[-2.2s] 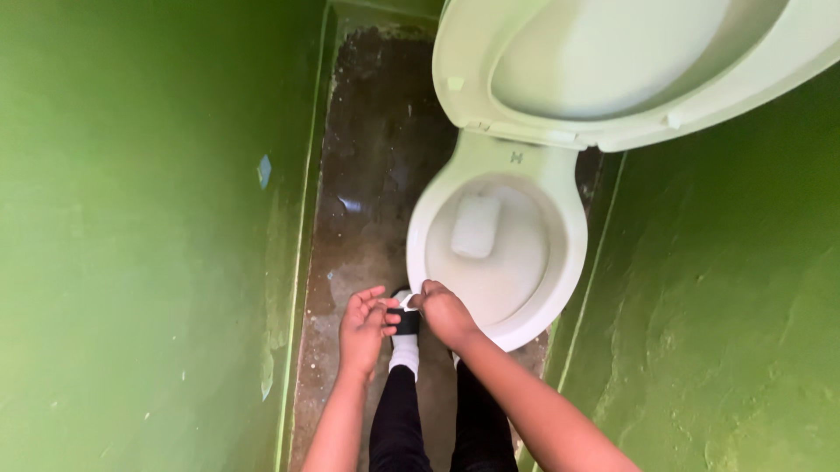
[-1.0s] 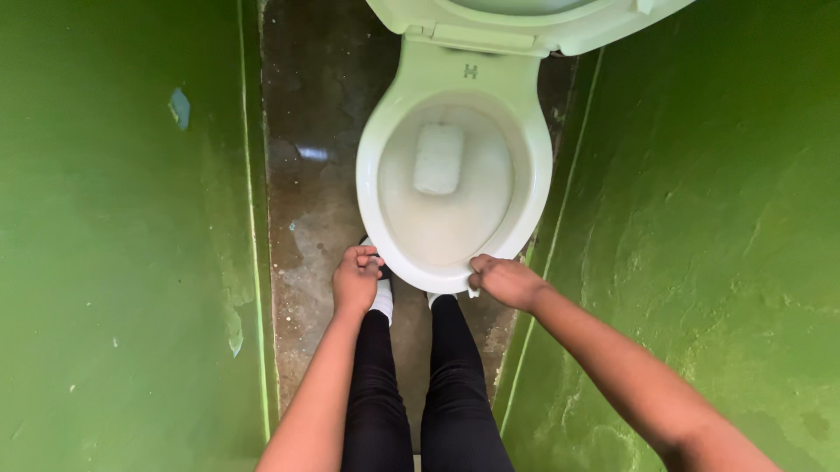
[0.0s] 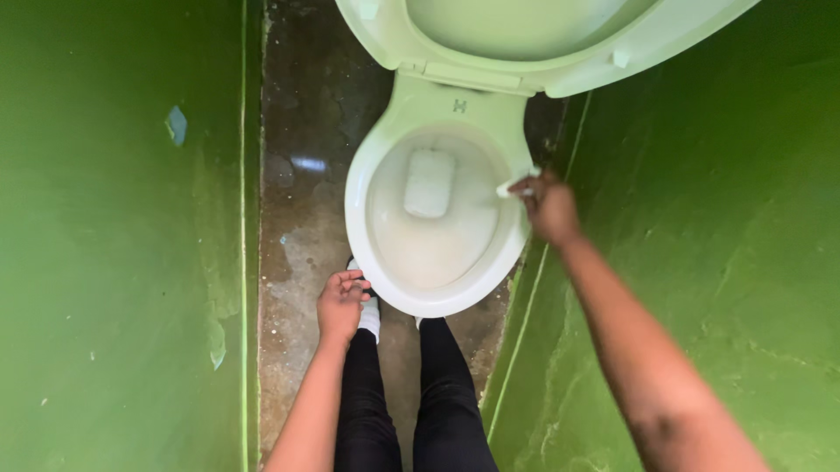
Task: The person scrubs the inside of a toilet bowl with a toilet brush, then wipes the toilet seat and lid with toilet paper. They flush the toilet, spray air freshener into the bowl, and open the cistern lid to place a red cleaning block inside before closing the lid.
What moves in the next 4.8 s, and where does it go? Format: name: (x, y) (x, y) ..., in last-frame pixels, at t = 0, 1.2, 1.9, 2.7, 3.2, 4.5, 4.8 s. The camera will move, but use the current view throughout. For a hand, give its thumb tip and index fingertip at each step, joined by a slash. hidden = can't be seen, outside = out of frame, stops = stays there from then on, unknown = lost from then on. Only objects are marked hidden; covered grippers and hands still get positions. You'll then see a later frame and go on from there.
small crumpled toilet paper wad: (514, 185) (425, 303) (411, 312) (439, 277) (640, 38) outside outside
left hand: (357, 285)/(358, 275) (402, 308)/(408, 296) (398, 307)/(400, 293) (417, 302)/(433, 274) (393, 298)/(397, 262) (360, 296)/(363, 265) (342, 303)/(346, 273)
right hand: (521, 193)/(511, 190) (440, 296)/(432, 278) (431, 309)/(427, 289) (455, 278)/(453, 262) (668, 27)/(667, 28) outside outside

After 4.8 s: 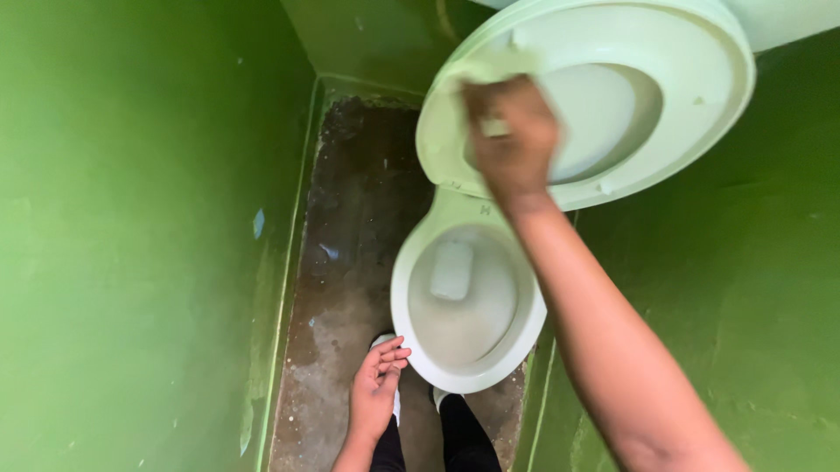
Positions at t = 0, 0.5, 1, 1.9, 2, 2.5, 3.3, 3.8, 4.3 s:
small crumpled toilet paper wad: (491, 79) (474, 83) (448, 140) (447, 123) (438, 91) (501, 171) (692, 151) hidden hidden
white toilet seat ring: (577, 115) (577, 115) (577, 115) (577, 115) (577, 115) (577, 115) (591, 119) (589, 116) (526, 292)
left hand: (397, 367)/(401, 340) (389, 374)/(392, 347) (390, 378)/(392, 351) (398, 381)/(402, 355) (402, 380)/(405, 354) (401, 309)/(408, 284) (627, 18)/outside (623, 45)/outside (529, 398)/(518, 399)
right hand: (466, 79)/(474, 80) (458, 93)/(466, 103) (449, 151)/(449, 147) (455, 138)/(468, 124) (442, 97)/(454, 93) (508, 174)/(516, 160) (703, 155)/(708, 154) (565, 205)/(569, 202) (597, 354)/(588, 342)

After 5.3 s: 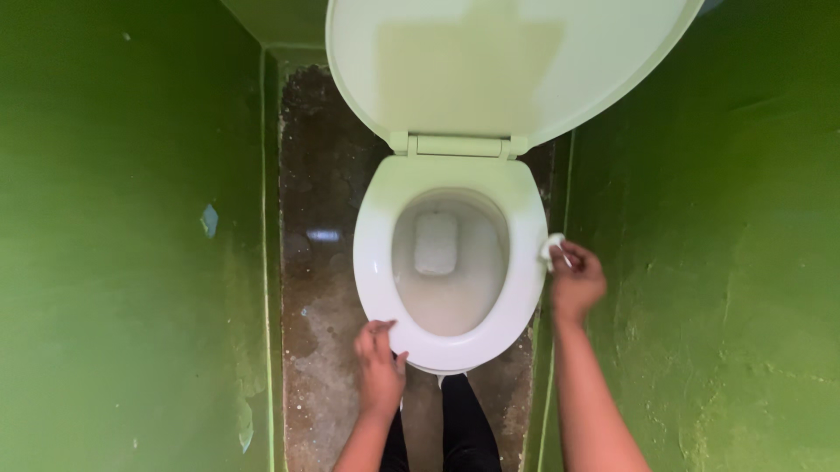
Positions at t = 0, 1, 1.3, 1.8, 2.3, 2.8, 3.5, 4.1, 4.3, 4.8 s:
small crumpled toilet paper wad: (551, 249) (379, 168) (371, 210) (356, 278) (395, 128) hidden hidden (402, 155) (392, 154) (394, 159)
left hand: (406, 355)/(392, 322) (400, 350)/(366, 304) (401, 349)/(367, 303) (403, 347)/(369, 303) (403, 349)/(370, 305) (403, 350)/(371, 305) (404, 350)/(370, 306) (406, 349)/(374, 303) (394, 312)/(373, 285) (392, 174)/(388, 149)
right hand: (555, 252)/(565, 247) (382, 189)/(381, 185) (398, 170)/(395, 165) (380, 269)/(372, 263) (396, 143)/(395, 138) (425, 126)/(423, 119) (507, 167)/(506, 162) (406, 180)/(396, 150) (400, 166)/(398, 153) (401, 166)/(401, 156)

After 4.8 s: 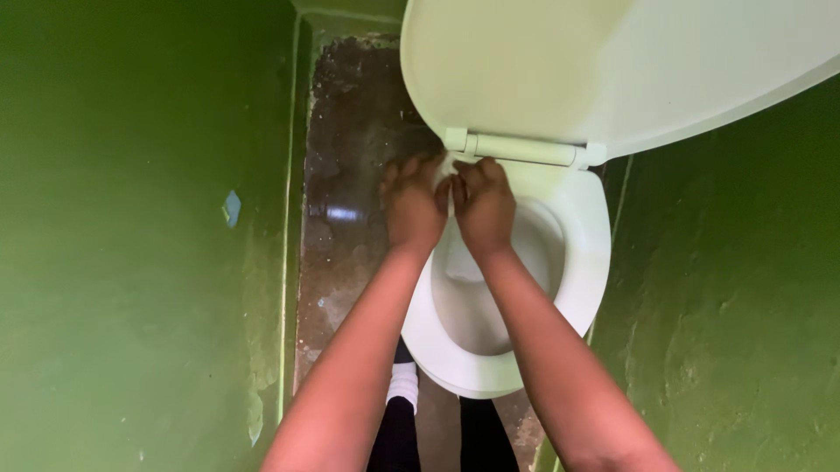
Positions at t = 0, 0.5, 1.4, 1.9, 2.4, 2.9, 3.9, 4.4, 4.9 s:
small crumpled toilet paper wad: (448, 168) (437, 157) (421, 158) (431, 157) (454, 165) (425, 156) (423, 214) (449, 262) (472, 202)
left hand: (442, 183)/(442, 155) (441, 153)/(433, 143) (423, 156)/(415, 147) (436, 160)/(430, 152) (451, 162)/(444, 158) (420, 152)/(420, 150) (429, 221)/(422, 217) (440, 274)/(444, 279) (397, 317)/(393, 302)
right hand: (456, 177)/(457, 165) (482, 238)/(480, 215) (520, 292)/(508, 276) (519, 290)/(506, 277) (513, 291)/(500, 279) (543, 291)/(532, 277) (561, 266)/(559, 252) (467, 286)/(459, 270) (473, 215)/(479, 208)

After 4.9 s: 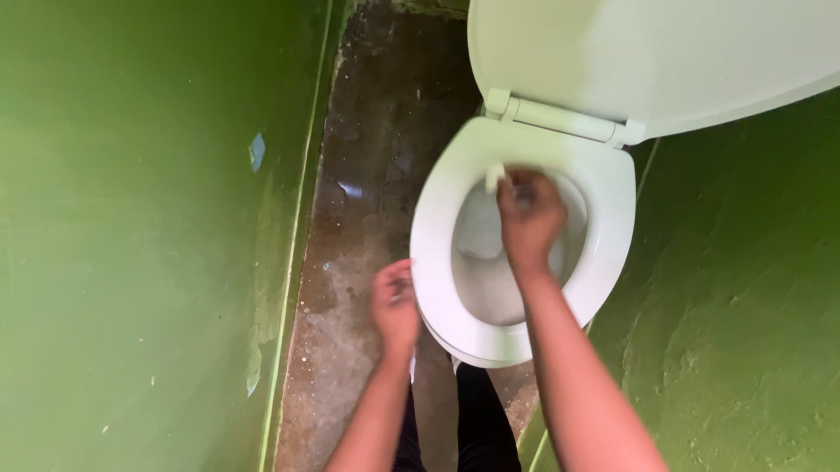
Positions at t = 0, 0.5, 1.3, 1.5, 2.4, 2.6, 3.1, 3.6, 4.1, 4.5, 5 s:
small crumpled toilet paper wad: (495, 178) (442, 198) (454, 310) (445, 239) (513, 222) stops
left hand: (412, 282)/(410, 267) (338, 316)/(337, 304) (359, 319)/(362, 304) (378, 322)/(381, 306) (469, 360)/(479, 337) (522, 461)/(559, 385) outside outside outside outside outside
right hand: (501, 186)/(508, 179) (448, 205)/(443, 196) (467, 316)/(463, 317) (461, 251)/(457, 247) (534, 411)/(539, 400) outside outside outside outside outside outside

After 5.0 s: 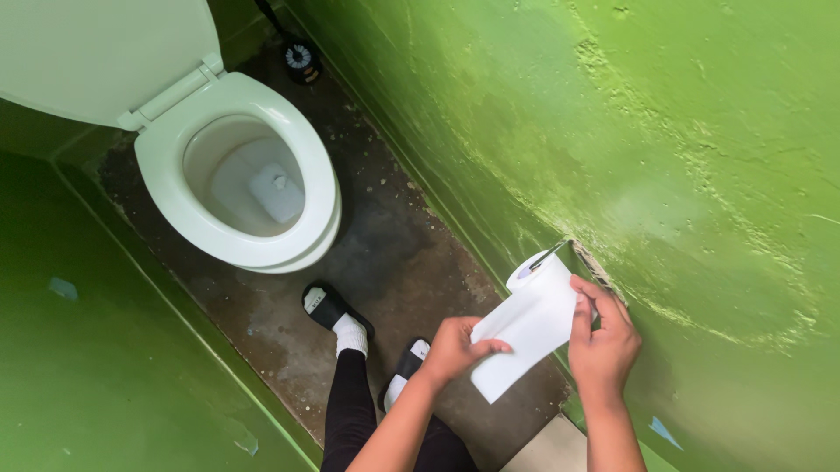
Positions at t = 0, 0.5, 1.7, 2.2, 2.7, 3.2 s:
long strip of toilet paper: (514, 344) (442, 370) (274, 233) (278, 171) (274, 116) (217, 182)
left hand: (509, 348)/(501, 339) (481, 363)/(470, 359) (269, 255)/(276, 250) (240, 209)/(264, 203) (229, 240)/(245, 230) (276, 253)/(291, 245)
right hand: (584, 300)/(578, 280) (590, 304)/(583, 276) (282, 201)/(264, 175) (288, 176)/(296, 172) (270, 121)/(274, 107) (227, 183)/(213, 179)

